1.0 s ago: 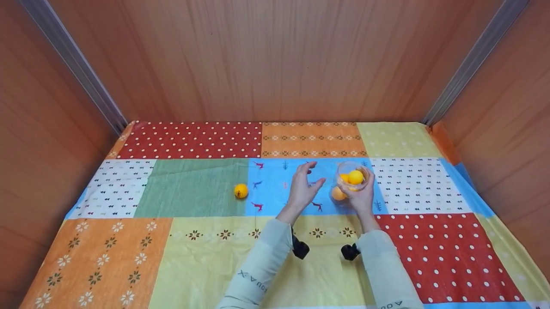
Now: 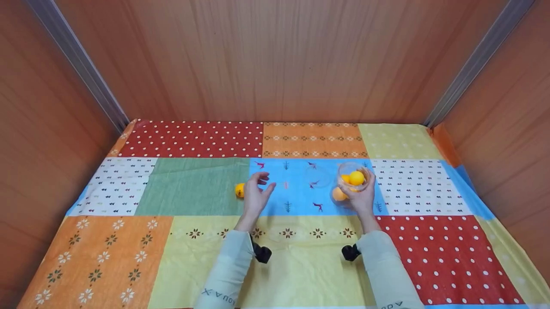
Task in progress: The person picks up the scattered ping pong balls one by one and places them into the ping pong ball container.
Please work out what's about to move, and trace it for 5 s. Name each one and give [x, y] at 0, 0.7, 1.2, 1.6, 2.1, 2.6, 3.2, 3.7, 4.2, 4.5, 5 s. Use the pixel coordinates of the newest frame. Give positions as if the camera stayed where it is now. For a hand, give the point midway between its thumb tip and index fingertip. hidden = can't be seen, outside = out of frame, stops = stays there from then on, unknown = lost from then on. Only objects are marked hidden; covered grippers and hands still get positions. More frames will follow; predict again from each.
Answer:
orange ping pong ball: [241, 191] [241, 191] [241, 190] [242, 190] [243, 190] [253, 185] [276, 180] [300, 177] [328, 173] [341, 170] [346, 174]
left hand: [268, 179] [242, 184] [240, 188] [240, 190] [240, 189] [251, 185] [274, 180] [300, 177] [328, 172] [340, 169] [346, 166]

